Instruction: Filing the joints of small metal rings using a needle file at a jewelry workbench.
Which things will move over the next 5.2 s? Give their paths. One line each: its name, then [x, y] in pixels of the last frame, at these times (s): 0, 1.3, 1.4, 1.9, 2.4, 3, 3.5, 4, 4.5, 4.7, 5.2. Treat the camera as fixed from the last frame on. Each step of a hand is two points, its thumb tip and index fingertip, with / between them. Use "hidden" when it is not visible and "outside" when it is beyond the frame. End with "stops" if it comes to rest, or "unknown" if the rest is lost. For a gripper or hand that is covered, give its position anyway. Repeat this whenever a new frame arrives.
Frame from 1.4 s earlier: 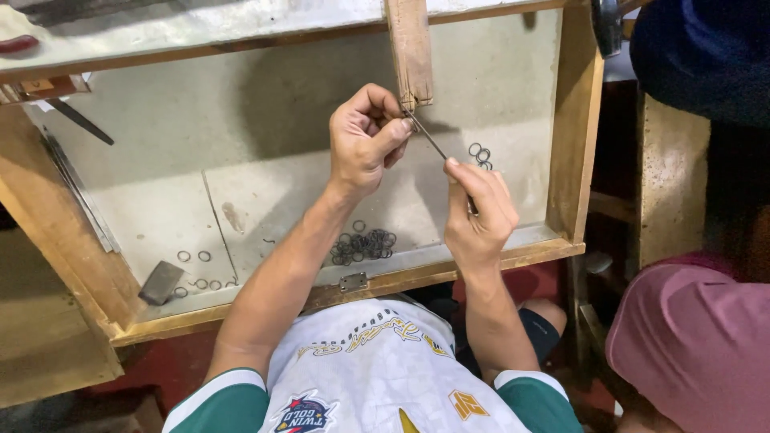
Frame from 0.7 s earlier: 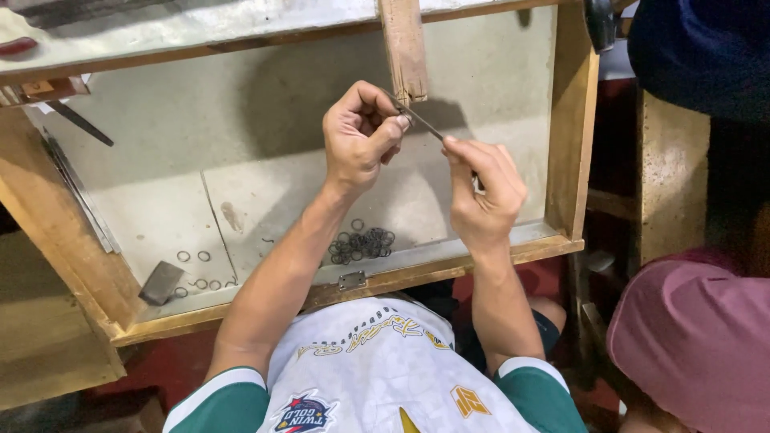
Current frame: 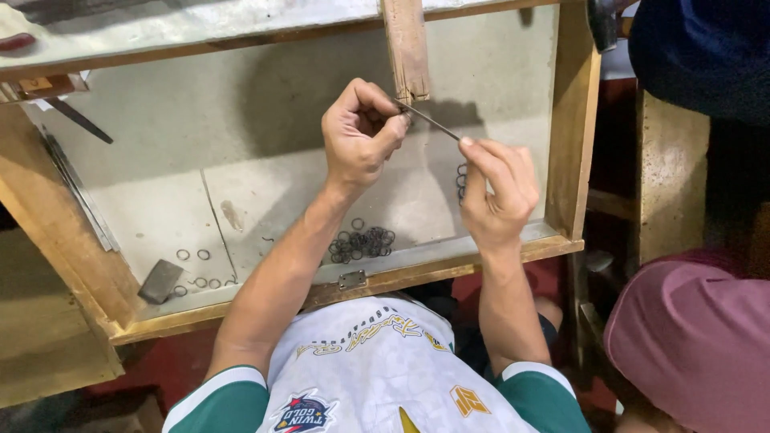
needle file: [448, 132] [433, 133] [437, 131] [440, 133] [434, 126] [461, 124] [434, 146] [423, 130] [404, 103] [405, 106] [424, 127]
small metal ring: [405, 117] [420, 169] [421, 167] [412, 149] [407, 147] [406, 122] stops
left hand: [406, 115]/[393, 112] [416, 172]/[421, 154] [416, 165]/[419, 149] [405, 148]/[407, 135] [403, 148]/[401, 137] [406, 118]/[405, 115] [407, 120]/[402, 116] stops
right hand: [474, 148]/[461, 144] [427, 168]/[420, 168] [428, 163]/[422, 169] [414, 159]/[421, 158] [407, 154]/[414, 153] [447, 159]/[444, 144] [448, 163]/[443, 160] [449, 154]/[438, 150] [430, 138]/[420, 130] [432, 137]/[424, 131] [443, 151]/[439, 144]

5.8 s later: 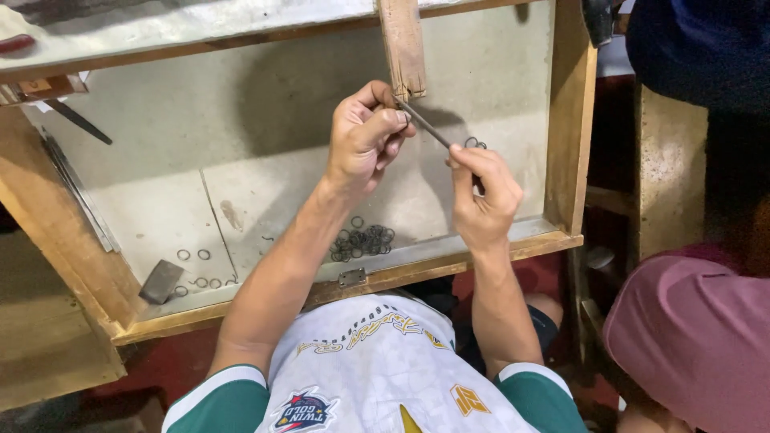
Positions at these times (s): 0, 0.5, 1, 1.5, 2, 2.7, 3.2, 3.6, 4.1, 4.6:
needle file: [442, 141] [522, 130] [479, 138] [481, 118] [459, 150] [455, 161] [441, 140] [434, 130] [436, 127] [461, 120]
small metal ring: hidden hidden hidden [420, 161] [404, 168] [429, 160] [420, 152] [410, 148] [410, 144] [402, 118]
left hand: [404, 116]/[397, 113] [405, 141]/[401, 127] [374, 251]/[378, 250] [427, 169]/[431, 152] [408, 174]/[412, 162] [417, 155]/[423, 152] [415, 156]/[414, 144] [411, 149]/[405, 137] [411, 144]/[401, 136] [399, 117]/[395, 115]
right hand: [458, 152]/[448, 148] [523, 145]/[530, 131] [488, 153]/[491, 147] [486, 150]/[492, 145] [465, 168]/[472, 161] [430, 167]/[436, 161] [430, 157]/[427, 157] [423, 153]/[421, 153] [416, 150]/[413, 150] [452, 143]/[449, 135]

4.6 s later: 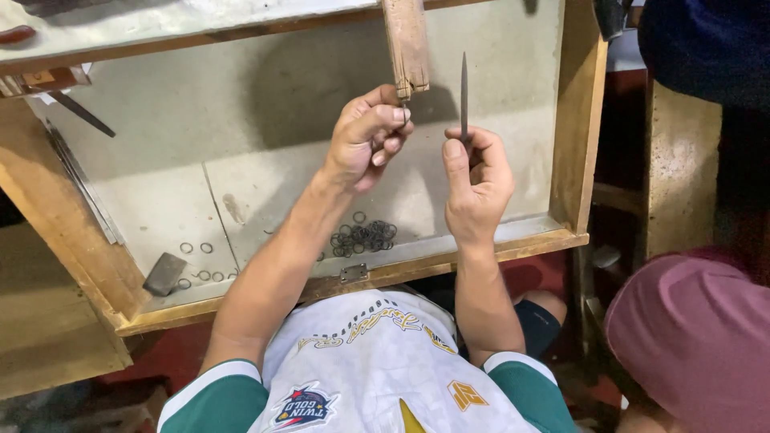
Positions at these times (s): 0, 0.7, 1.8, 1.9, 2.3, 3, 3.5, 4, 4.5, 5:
needle file: [464, 117] [443, 138] [441, 135] [422, 116] [443, 134] [414, 106] [436, 121] [411, 102] [462, 142] [429, 116]
right hand: [455, 141]/[452, 133] [455, 152]/[450, 143] [459, 149]/[449, 140] [451, 140]/[440, 129] [461, 152]/[457, 140] [436, 132]/[433, 118] [449, 135]/[446, 123] [441, 127]/[432, 111] [479, 165]/[477, 155] [447, 130]/[440, 122]

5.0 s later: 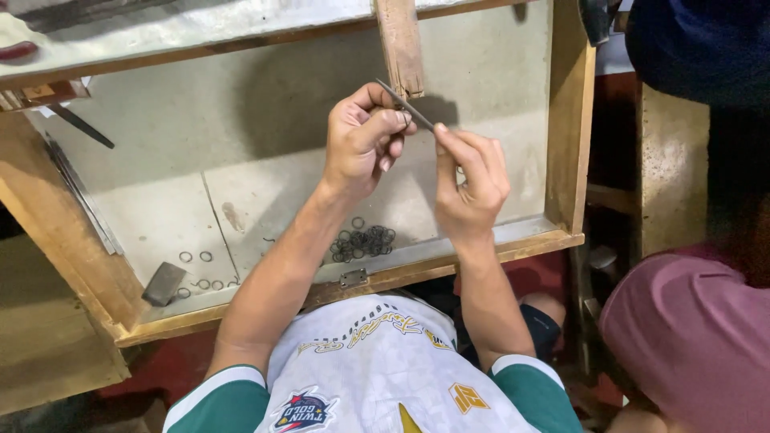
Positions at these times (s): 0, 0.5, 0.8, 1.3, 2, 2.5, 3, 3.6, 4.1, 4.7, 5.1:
needle file: [423, 121] [443, 122] [442, 123] [440, 136] [432, 139] [459, 126] [446, 146] [412, 96] [437, 146] [447, 146] [402, 106]
small metal ring: [404, 118] [421, 153] [419, 158] [414, 153] [407, 155] [402, 120] stops
left hand: [404, 117]/[398, 112] [410, 164]/[413, 143] [415, 159]/[415, 146] [407, 157]/[406, 145] [408, 155]/[401, 146] [399, 119]/[398, 113] stops
right hand: [442, 135]/[435, 127] [431, 151]/[428, 152] [426, 157]/[421, 160] [419, 162]/[423, 160] [409, 163]/[415, 163] [449, 154]/[446, 141] [460, 165]/[464, 137] [438, 129]/[430, 118] [458, 167]/[447, 159] [469, 164]/[462, 156] [432, 137]/[426, 124]

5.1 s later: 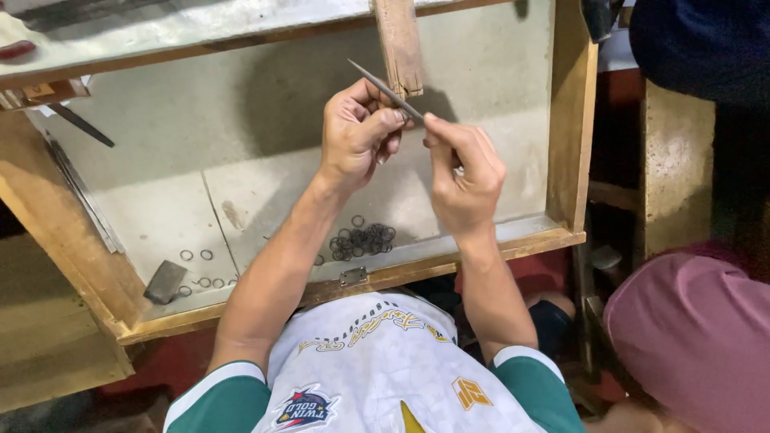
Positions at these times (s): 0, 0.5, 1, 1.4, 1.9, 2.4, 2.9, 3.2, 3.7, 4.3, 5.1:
needle file: [401, 102] [508, 157] [446, 169] [451, 175] [432, 151] [446, 121] [455, 148] [414, 118] [402, 100] [408, 114] [409, 109]
small metal ring: hidden hidden hidden [427, 186] [415, 171] [403, 129] [400, 116] stops
left hand: [403, 113]/[393, 110] [383, 151]/[380, 141] [368, 232]/[375, 224] [417, 194]/[420, 179] [406, 172]/[407, 165] [402, 129]/[396, 122] [400, 115]/[390, 115] [401, 113]/[393, 112] stops
right hand: [432, 134]/[426, 120] [508, 174]/[514, 160] [451, 180]/[453, 170] [431, 185]/[440, 176] [415, 179]/[440, 157] [435, 159]/[457, 139] [462, 168]/[462, 156] [434, 146]/[432, 137] [429, 135]/[424, 126] [431, 147]/[429, 138] [431, 142]/[427, 132]

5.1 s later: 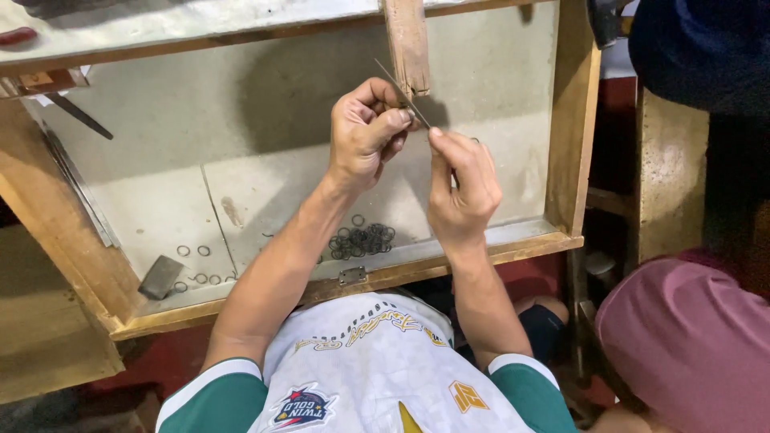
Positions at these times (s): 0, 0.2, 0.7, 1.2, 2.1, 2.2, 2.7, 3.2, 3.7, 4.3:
needle file: [415, 111] [426, 126] [416, 108] [415, 111] [437, 125] [451, 126] [449, 138] [442, 144] [453, 128] [442, 143]
small metal ring: [408, 115] [408, 116] [407, 114] [407, 115] [425, 161] [425, 159] [416, 151] [411, 150] [406, 127] [407, 116]
left hand: [409, 112]/[396, 111] [408, 113]/[395, 112] [406, 111]/[393, 112] [408, 111]/[390, 113] [422, 158]/[424, 145] [420, 157]/[422, 144] [412, 153]/[407, 140] [410, 152]/[403, 143] [407, 127]/[399, 121] [406, 115]/[396, 107]
right hand: [436, 144]/[433, 134] [446, 155]/[444, 149] [437, 141]/[436, 133] [436, 139]/[434, 129] [433, 153]/[424, 157] [435, 152]/[434, 146] [423, 159]/[426, 155] [413, 159]/[417, 157] [432, 153]/[439, 140] [454, 171]/[456, 162]

